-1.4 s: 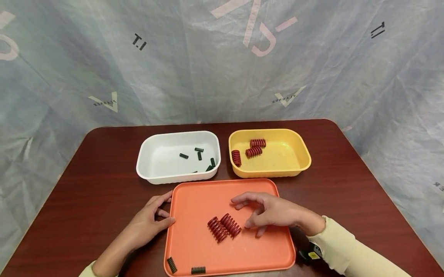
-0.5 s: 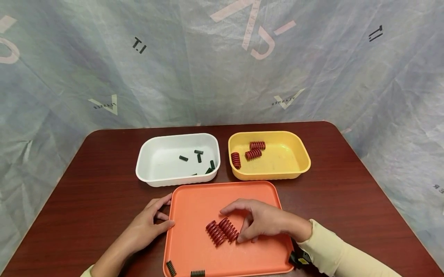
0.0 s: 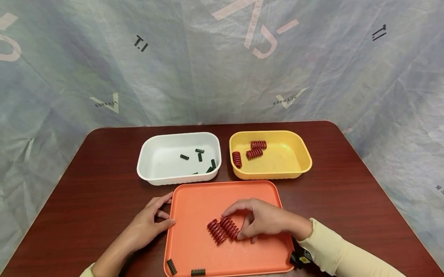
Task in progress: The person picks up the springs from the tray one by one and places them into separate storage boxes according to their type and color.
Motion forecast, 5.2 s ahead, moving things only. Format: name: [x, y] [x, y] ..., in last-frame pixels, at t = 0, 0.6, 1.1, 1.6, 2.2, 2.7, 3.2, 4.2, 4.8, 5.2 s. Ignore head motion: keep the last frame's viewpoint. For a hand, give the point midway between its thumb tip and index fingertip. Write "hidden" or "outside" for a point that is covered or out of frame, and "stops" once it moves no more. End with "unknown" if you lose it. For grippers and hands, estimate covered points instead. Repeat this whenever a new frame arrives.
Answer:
red coil spring: [230, 228] [235, 217] [245, 193] [255, 161] [257, 146] [255, 145] [247, 148] [243, 150] stops
right hand: [232, 229] [238, 215] [248, 191] [258, 160] [259, 144] [257, 144] [249, 145] [247, 146] [249, 143] [246, 148]

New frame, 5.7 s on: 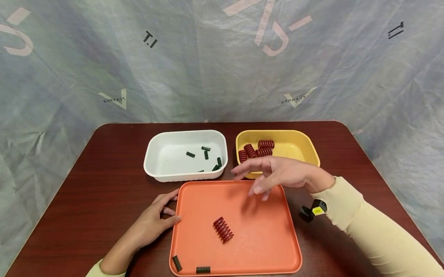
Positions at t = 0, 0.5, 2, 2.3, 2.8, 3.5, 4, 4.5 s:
red coil spring: [223, 229] [223, 229] [220, 232] [220, 231] [223, 225] [243, 201] [260, 171] [266, 152]
right hand: [245, 181] [237, 201] [219, 236] [220, 235] [223, 225] [242, 194] [259, 165] [266, 147]

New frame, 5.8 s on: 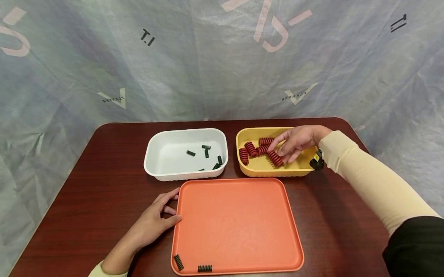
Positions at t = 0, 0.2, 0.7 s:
red coil spring: [275, 158] [259, 163] [259, 163]

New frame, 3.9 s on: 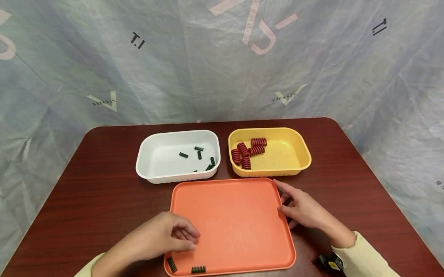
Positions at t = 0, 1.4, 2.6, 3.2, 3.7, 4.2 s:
small dark green spring: [198, 269] [199, 264] [189, 207] [178, 161] [184, 142] [189, 146]
left hand: [197, 244] [199, 266] [192, 205] [182, 159] [185, 141] [189, 144]

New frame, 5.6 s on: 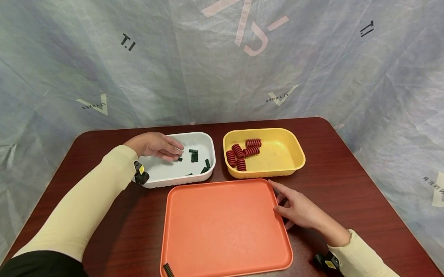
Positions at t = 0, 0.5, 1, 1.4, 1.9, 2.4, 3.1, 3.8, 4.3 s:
small dark green spring: [168, 270] [168, 270] [168, 270] [168, 270] [171, 271] [172, 274] [175, 270] [184, 241] [190, 213]
left hand: [180, 151] [184, 156] [192, 184] [189, 221] [170, 271] [171, 275] [176, 267] [189, 238] [192, 212]

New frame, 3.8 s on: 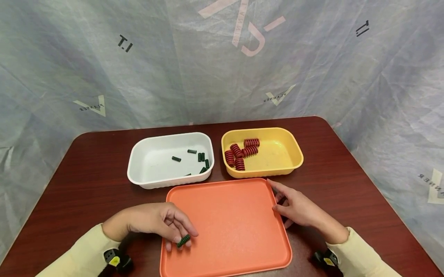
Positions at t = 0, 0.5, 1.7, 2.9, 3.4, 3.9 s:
small dark green spring: [183, 241] [189, 213] [177, 157] [174, 153] [175, 152] [194, 156]
left hand: [188, 238] [191, 212] [180, 152] stops

